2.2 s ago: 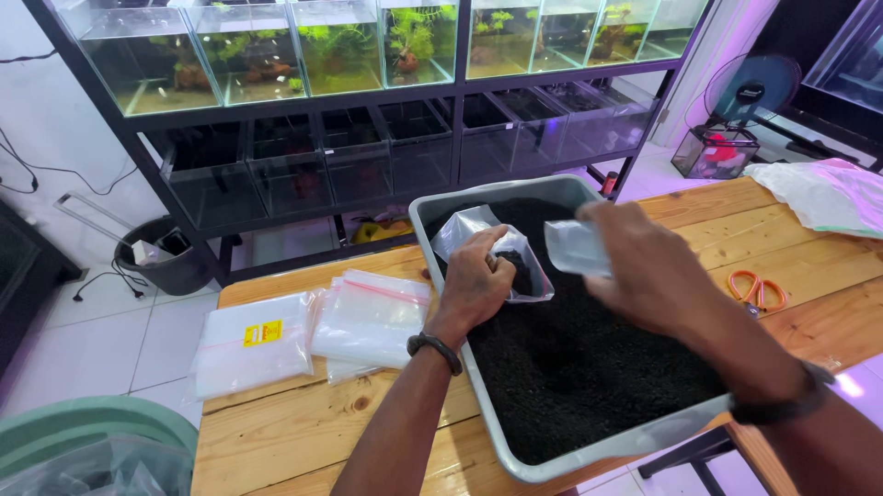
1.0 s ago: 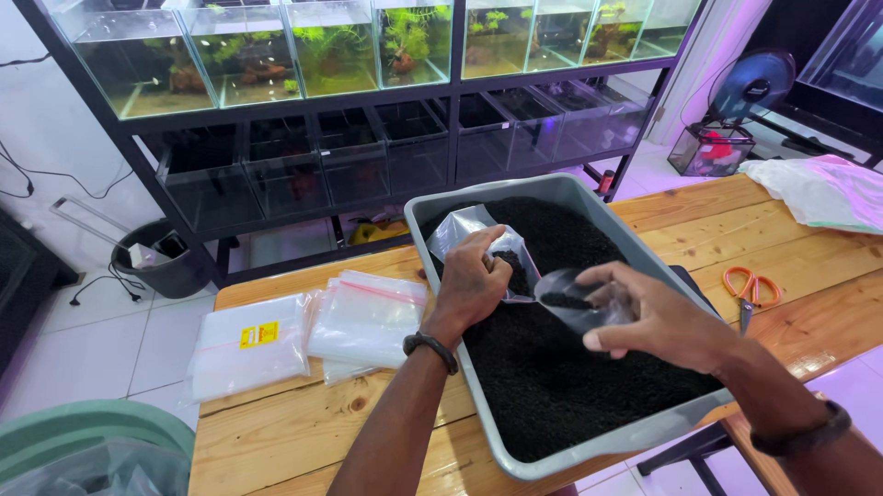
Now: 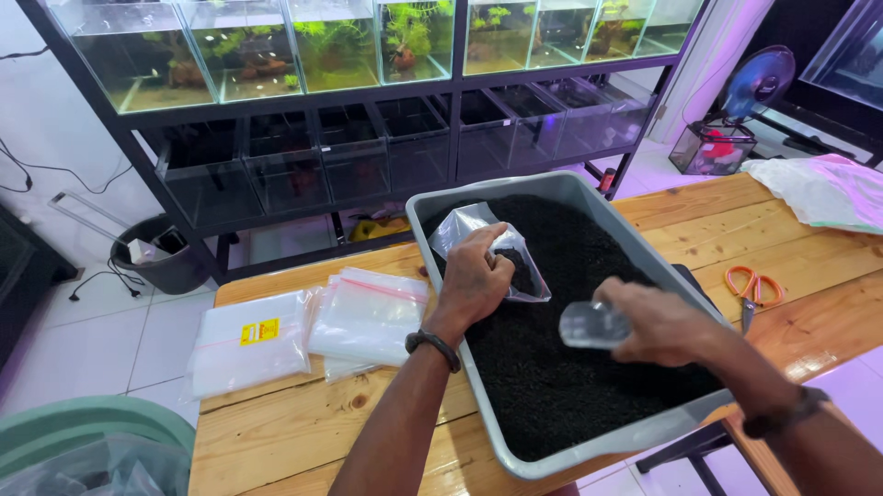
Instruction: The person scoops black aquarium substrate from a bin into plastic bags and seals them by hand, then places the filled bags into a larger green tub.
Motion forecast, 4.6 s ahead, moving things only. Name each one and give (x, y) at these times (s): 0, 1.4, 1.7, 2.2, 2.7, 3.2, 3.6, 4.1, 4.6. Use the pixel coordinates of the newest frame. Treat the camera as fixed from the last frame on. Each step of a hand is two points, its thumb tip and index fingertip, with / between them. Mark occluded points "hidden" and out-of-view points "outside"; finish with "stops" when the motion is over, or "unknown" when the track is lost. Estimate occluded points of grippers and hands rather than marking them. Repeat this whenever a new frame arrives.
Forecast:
clear plastic scoop cup: (595, 325) (529, 244) (593, 261) (544, 339) (578, 317) (537, 256) (576, 239) (530, 351) (534, 353)
clear zip bag of black substrate: (494, 251) (489, 249) (493, 251) (493, 250) (492, 249) (491, 249) (493, 251) (495, 248) (518, 228)
left hand: (500, 257)/(507, 221) (499, 256)/(508, 222) (499, 258)/(506, 222) (500, 257)/(507, 223) (500, 258)/(509, 224) (501, 259)/(511, 225) (498, 259)/(508, 225) (502, 255)/(510, 222) (518, 189)/(513, 162)
right hand: (617, 355)/(604, 309) (557, 264)/(523, 220) (618, 296)/(602, 236) (558, 365)/(541, 325) (587, 356)/(570, 305) (551, 286)/(536, 229) (595, 270)/(574, 209) (538, 377)/(524, 339) (542, 381)/(531, 343)

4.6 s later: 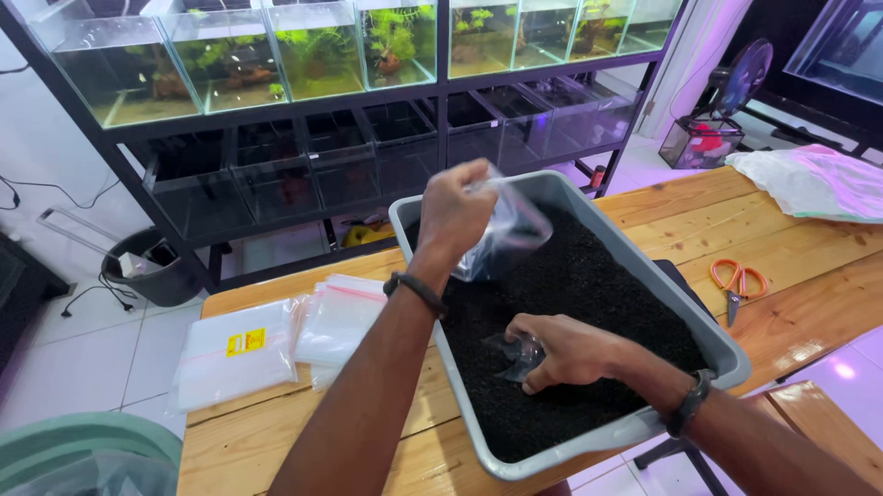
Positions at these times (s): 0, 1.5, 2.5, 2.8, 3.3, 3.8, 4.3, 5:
clear plastic scoop cup: (517, 355) (533, 217) (518, 335) (534, 327) (541, 222) (601, 240) (485, 338) (577, 258)
left hand: (494, 193)/(490, 166) (511, 214)/(502, 186) (490, 217)/(487, 189) (496, 217)/(491, 189) (490, 217)/(491, 183) (493, 217)/(489, 190) (504, 217)/(499, 188) (493, 219)/(495, 186)
right hand: (525, 383)/(515, 345) (562, 244)/(541, 196) (524, 362)/(512, 321) (548, 364)/(533, 314) (558, 263)/(546, 198) (624, 280)/(607, 204) (496, 374)/(488, 329) (594, 303)/(587, 245)

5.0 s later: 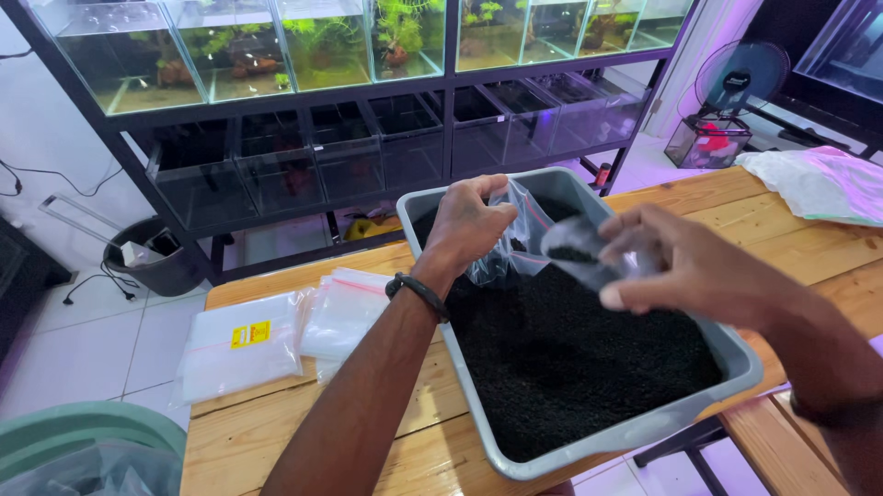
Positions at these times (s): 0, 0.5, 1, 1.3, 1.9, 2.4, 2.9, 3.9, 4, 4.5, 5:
clear plastic scoop cup: (596, 255) (559, 187) (536, 335) (493, 334) (606, 259) (553, 199) (583, 335) stops
clear zip bag of black substrate: (509, 236) (512, 237) (516, 238) (517, 236) (514, 235) (513, 242) (518, 239) (514, 218) (521, 217) (543, 282) (535, 262)
left hand: (506, 213)/(507, 180) (503, 212)/(505, 179) (515, 208)/(512, 182) (520, 209)/(515, 181) (510, 215)/(513, 181) (512, 211)/(527, 200) (512, 216)/(513, 184) (465, 204)/(463, 206) (480, 172)/(476, 184) (516, 225)/(528, 229) (495, 193)/(503, 209)
right hand: (608, 301)/(600, 242) (594, 216)/(546, 159) (559, 365)/(549, 316) (505, 369)/(500, 321) (623, 306)/(606, 252) (552, 240)/(543, 169) (590, 326)/(598, 266) (579, 163)/(571, 159) (599, 153)/(586, 153) (616, 211)/(593, 217) (613, 222)/(619, 222)

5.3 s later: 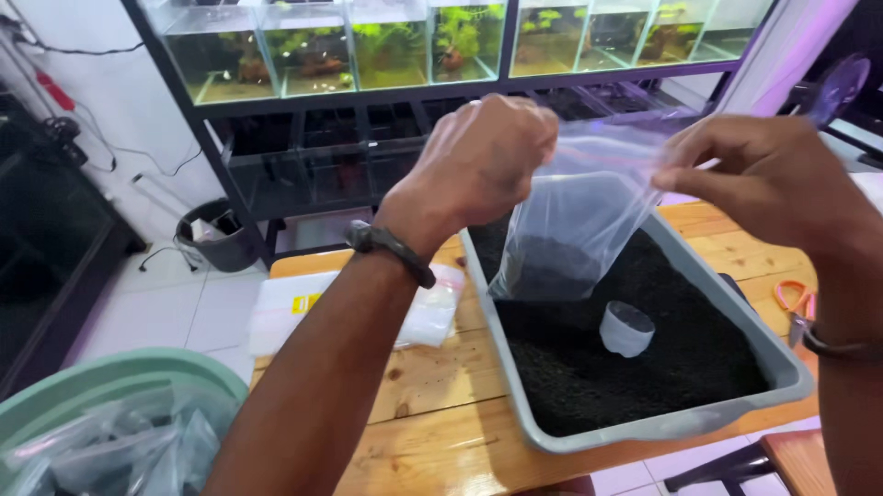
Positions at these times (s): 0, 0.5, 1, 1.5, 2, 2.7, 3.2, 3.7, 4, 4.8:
clear zip bag of black substrate: (573, 220) (422, 280) (363, 379) (378, 365) (384, 368) (361, 381) (365, 387) (353, 399) stops
left hand: (505, 162)/(533, 164) (360, 215)/(352, 231) (319, 345)/(314, 360) (364, 452)/(350, 363) (361, 437)/(361, 383) (317, 350)/(324, 347) (327, 360)/(327, 359) (339, 362)/(334, 355) (348, 364)/(343, 363) (338, 363)/(336, 356)
right hand: (659, 180)/(672, 185) (495, 240)/(502, 235) (420, 359)/(435, 358) (394, 434)/(416, 352) (389, 433)/(391, 393) (428, 325)/(415, 330) (413, 339)/(413, 342) (369, 359)/(371, 325) (364, 370)/(362, 364) (372, 362)/(374, 363)

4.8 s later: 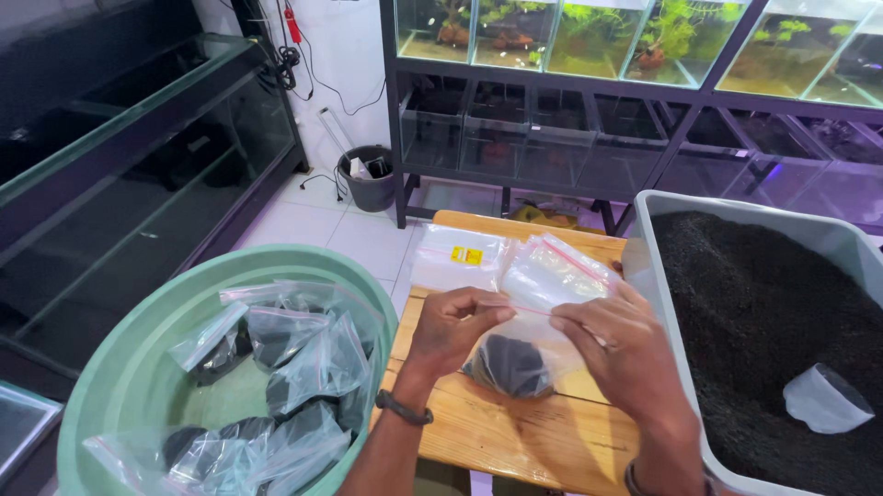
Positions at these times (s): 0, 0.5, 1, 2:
clear zip bag of black substrate: (521, 350) (524, 347) (511, 345) (200, 367)
left hand: (511, 313)/(509, 307) (500, 311)/(498, 300) (461, 318)/(464, 315) (139, 356)/(143, 349)
right hand: (553, 322)/(552, 324) (584, 336)/(610, 300) (574, 314)/(573, 315) (240, 347)/(241, 347)

